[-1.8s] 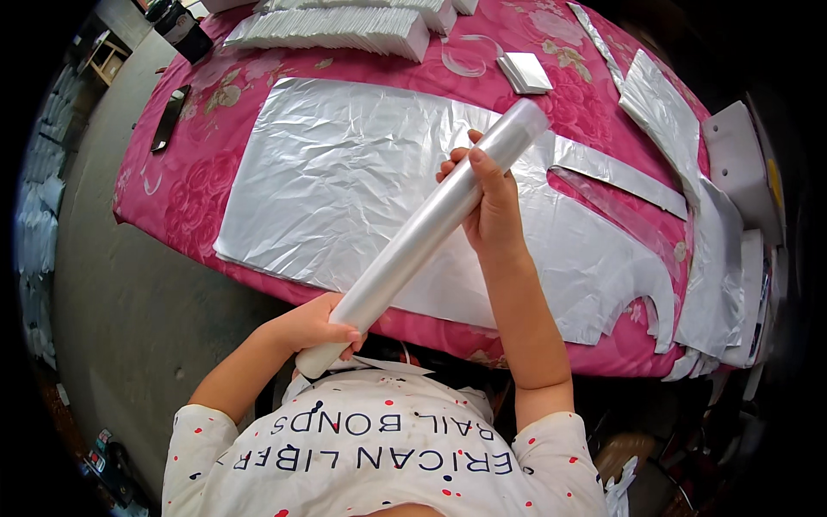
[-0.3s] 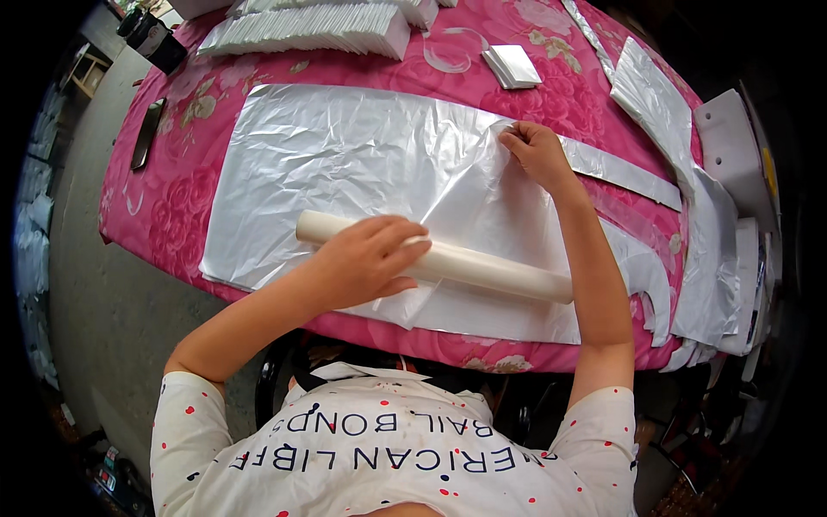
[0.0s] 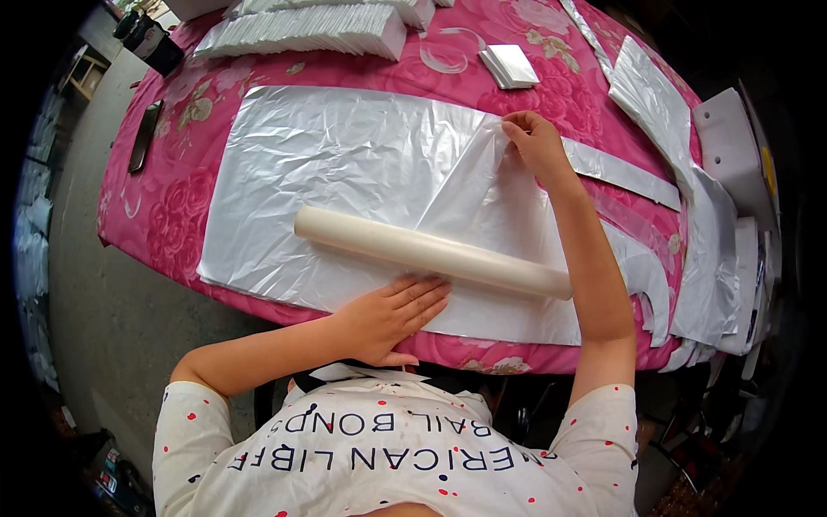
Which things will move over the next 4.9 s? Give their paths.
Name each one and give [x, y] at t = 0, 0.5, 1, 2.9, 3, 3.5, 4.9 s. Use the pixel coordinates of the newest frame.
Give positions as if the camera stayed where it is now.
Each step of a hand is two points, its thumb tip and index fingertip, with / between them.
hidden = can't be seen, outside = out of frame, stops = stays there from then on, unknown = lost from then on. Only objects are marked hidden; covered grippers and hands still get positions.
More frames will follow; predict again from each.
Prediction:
long white tube: [434, 255] [454, 216] [494, 135] stops
thin translucent plastic apron: [459, 215] [440, 239] [436, 233] [459, 219] [459, 219] [456, 240] [449, 232]
left hand: [420, 363]/[442, 300] [438, 374]/[447, 313] [390, 348]/[414, 321] [443, 272]/[450, 217] [440, 269]/[450, 217] [421, 264]/[443, 238] [430, 245]/[420, 188]
right hand: [501, 125]/[502, 125] [472, 236]/[466, 200] [474, 210]/[459, 180] [461, 239]/[465, 249] [464, 238]/[472, 241] [475, 262]/[457, 238] [461, 228]/[472, 253]

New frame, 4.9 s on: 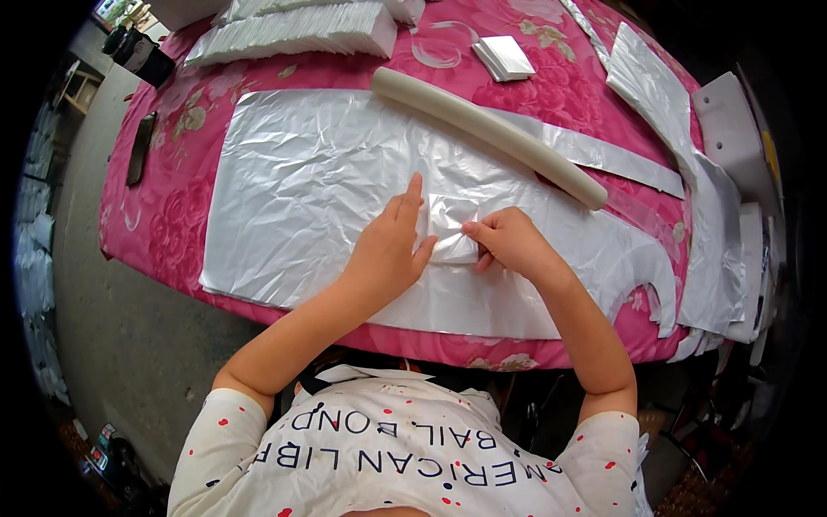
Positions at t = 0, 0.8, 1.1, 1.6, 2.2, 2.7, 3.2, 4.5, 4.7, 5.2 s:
long white tube: [495, 131] [495, 131] [495, 131] [495, 131] [495, 131] [511, 158] [487, 244] [503, 257] [503, 258] [508, 261]
thin translucent plastic apron: [452, 230] [465, 228] [450, 209] [483, 122] [508, 54] [533, 59] stops
thin translucent plastic apron: [377, 200] [377, 200] [377, 200] [377, 200] [377, 200] [377, 200] [377, 200] [377, 200] [543, 243] [502, 233]
left hand: [433, 243]/[421, 186] [469, 276]/[448, 195] [373, 313]/[386, 288] [331, 359]/[336, 358] [338, 350]/[340, 324] [361, 328]/[371, 297] [477, 292]/[487, 227] [506, 309]/[517, 254] [508, 309]/[520, 257] [531, 310]/[531, 279]
right hand: [465, 226]/[476, 250] [468, 241]/[482, 213] [405, 234]/[427, 177] [320, 347]/[313, 321] [523, 54]/[530, 61] [521, 204]/[535, 167] [532, 292]/[558, 253] [652, 280]/[661, 267] [662, 290]/[664, 284] [525, 330]/[537, 317]

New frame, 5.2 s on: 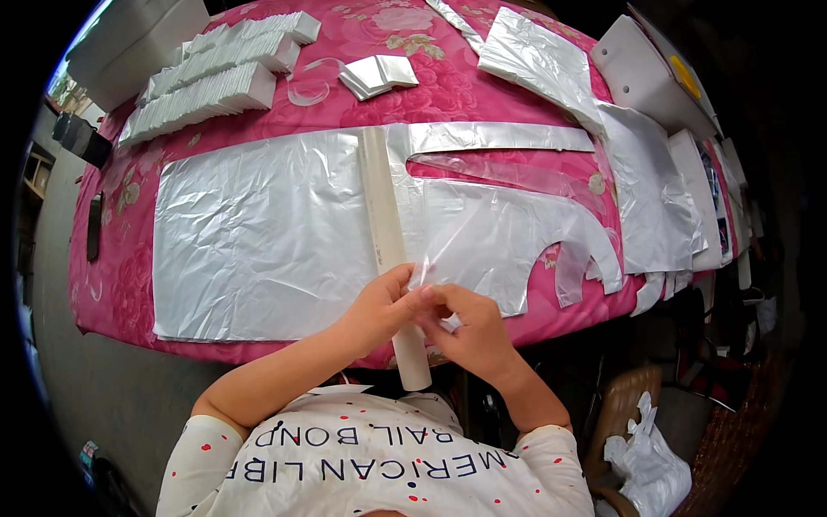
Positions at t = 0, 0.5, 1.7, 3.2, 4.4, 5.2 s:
long white tube: [392, 258] [396, 258] [402, 261] [357, 258] [194, 265] [300, 218]
thin translucent plastic apron: [413, 239] [344, 242] [431, 225] [370, 214] [242, 212] [342, 169]
left hand: [425, 299]/[426, 271] [186, 274]/[189, 268] [383, 276]/[381, 231] [261, 149]/[299, 153] [207, 377]/[218, 340] [298, 338]/[330, 304]
right hand: [426, 320]/[432, 304] [396, 366]/[432, 352] [495, 119]/[483, 110] [335, 289]/[319, 238] [154, 249]/[176, 219] [259, 203]/[277, 183]

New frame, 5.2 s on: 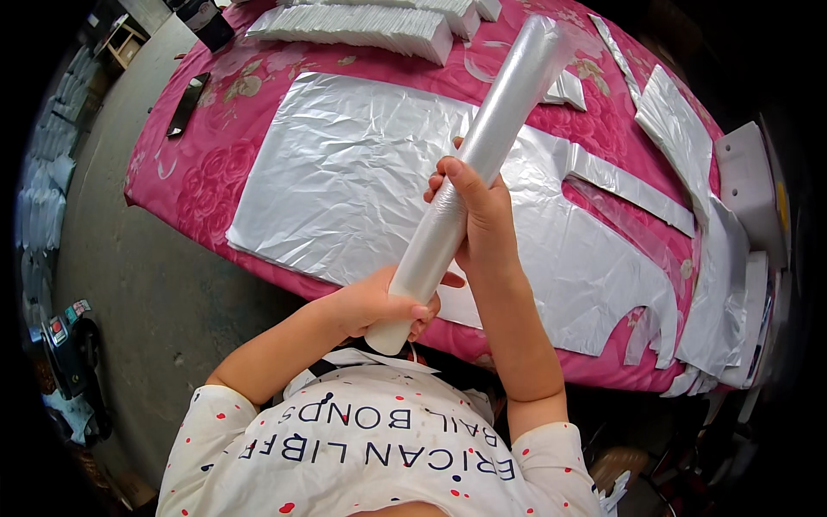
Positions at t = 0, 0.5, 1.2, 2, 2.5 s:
long white tube: [463, 189] [489, 178] [481, 191] [410, 289] [403, 294]
thin translucent plastic apron: [482, 153] [509, 147] [510, 155] [443, 266] [463, 253]
left hand: [434, 310]/[456, 283] [451, 289]/[446, 272] [442, 265]/[442, 263] [351, 327]/[358, 356] [324, 354]/[346, 363]
right hand: [453, 160]/[455, 145] [493, 156]/[480, 137] [438, 225]/[437, 209] [521, 203]/[518, 205] [556, 182]/[557, 189]

